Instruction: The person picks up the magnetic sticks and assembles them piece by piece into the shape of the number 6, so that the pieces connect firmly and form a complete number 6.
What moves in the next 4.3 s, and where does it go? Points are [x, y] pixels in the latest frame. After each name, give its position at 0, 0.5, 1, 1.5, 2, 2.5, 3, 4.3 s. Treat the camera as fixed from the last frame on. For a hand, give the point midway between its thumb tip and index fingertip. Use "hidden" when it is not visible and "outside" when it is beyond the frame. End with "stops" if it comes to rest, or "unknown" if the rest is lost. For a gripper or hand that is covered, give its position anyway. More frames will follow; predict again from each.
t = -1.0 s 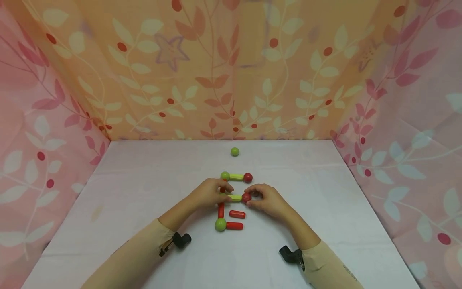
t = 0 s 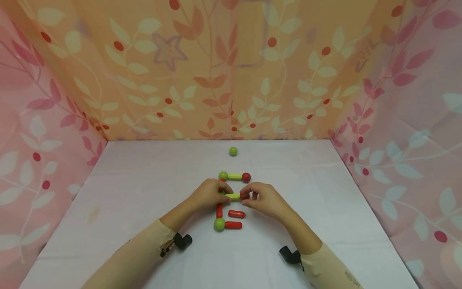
red magnetic stick: [236, 214] [235, 213] [236, 214] [250, 206] [248, 209] [245, 211] stops
right hand: [241, 200] [236, 215] [238, 214] [250, 210] [248, 213] [247, 209] [244, 158] [231, 151]

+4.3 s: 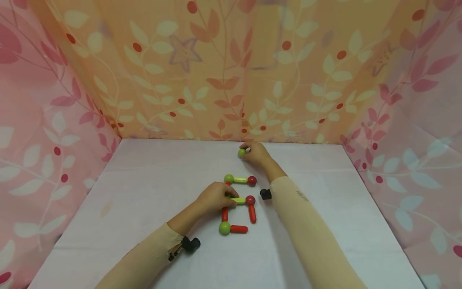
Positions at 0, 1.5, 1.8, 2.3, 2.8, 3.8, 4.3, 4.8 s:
green magnetic ball: [242, 153] [256, 186] [257, 192] [256, 202] [255, 222] [254, 229] stops
left hand: [237, 204] [239, 221] [241, 228] [239, 232] stops
right hand: [241, 153] [254, 188] [256, 193] [255, 205] [254, 225] [254, 216] [251, 216] [251, 215]

